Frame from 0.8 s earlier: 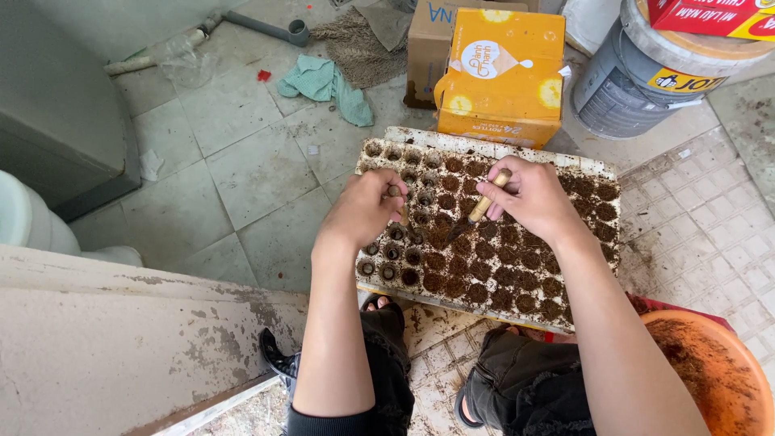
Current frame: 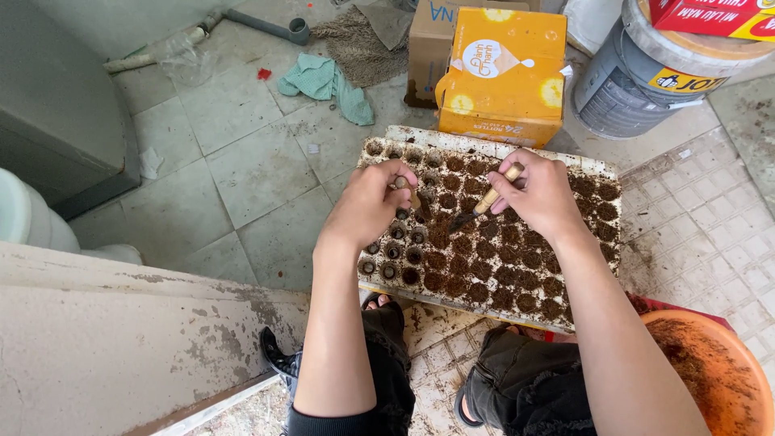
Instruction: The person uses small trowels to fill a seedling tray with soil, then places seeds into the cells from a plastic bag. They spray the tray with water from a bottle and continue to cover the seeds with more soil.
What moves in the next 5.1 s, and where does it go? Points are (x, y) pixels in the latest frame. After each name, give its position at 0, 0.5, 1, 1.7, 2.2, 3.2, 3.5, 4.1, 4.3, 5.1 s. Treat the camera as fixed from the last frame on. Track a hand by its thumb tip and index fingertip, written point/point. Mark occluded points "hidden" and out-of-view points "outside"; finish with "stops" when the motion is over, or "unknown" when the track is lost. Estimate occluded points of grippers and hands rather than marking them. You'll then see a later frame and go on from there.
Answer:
narrow wooden-handled mini trowel: (414, 201) (431, 203) (426, 201) (431, 219) stops
left hand: (409, 196)/(418, 194) (424, 204)/(435, 203) (417, 201)/(430, 201) (428, 210)/(438, 208) (412, 208)/(420, 208) (424, 208)/(433, 205) (427, 210)/(436, 211) (418, 209)/(427, 207) (424, 212)/(432, 211) (425, 207)/(433, 206)
right hand: (493, 181)/(497, 181) (495, 172)/(498, 171) (500, 180)/(492, 176) (494, 188)/(485, 188) (483, 190)/(476, 193) (487, 196)/(476, 201) (490, 199)/(480, 205) (492, 190)/(486, 198) (481, 192)/(476, 197) (481, 193)/(475, 198)

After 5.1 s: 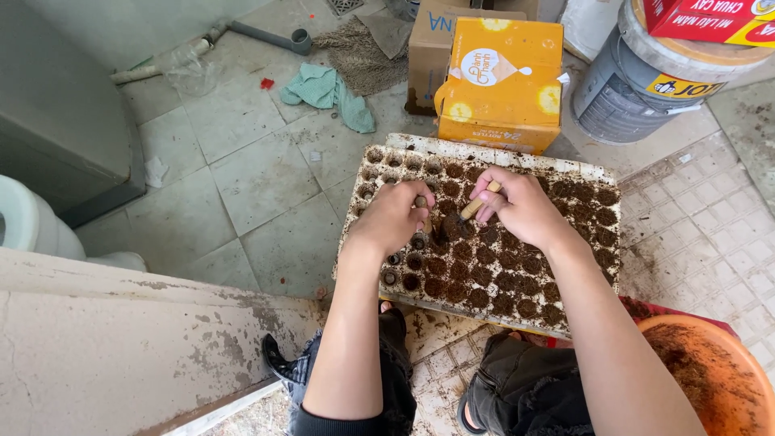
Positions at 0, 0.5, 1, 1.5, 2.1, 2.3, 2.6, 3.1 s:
small wooden-handled trowel: (471, 210) (482, 205) (481, 189) (492, 202) (484, 202) (474, 204) (483, 199) (473, 198)
right hand: (480, 198)/(474, 203) (497, 191)/(485, 192) (496, 183)/(486, 182) (500, 189)/(495, 189) (491, 190)/(489, 189) (481, 193)/(478, 190) (494, 188)/(491, 186) (482, 193)/(478, 192)

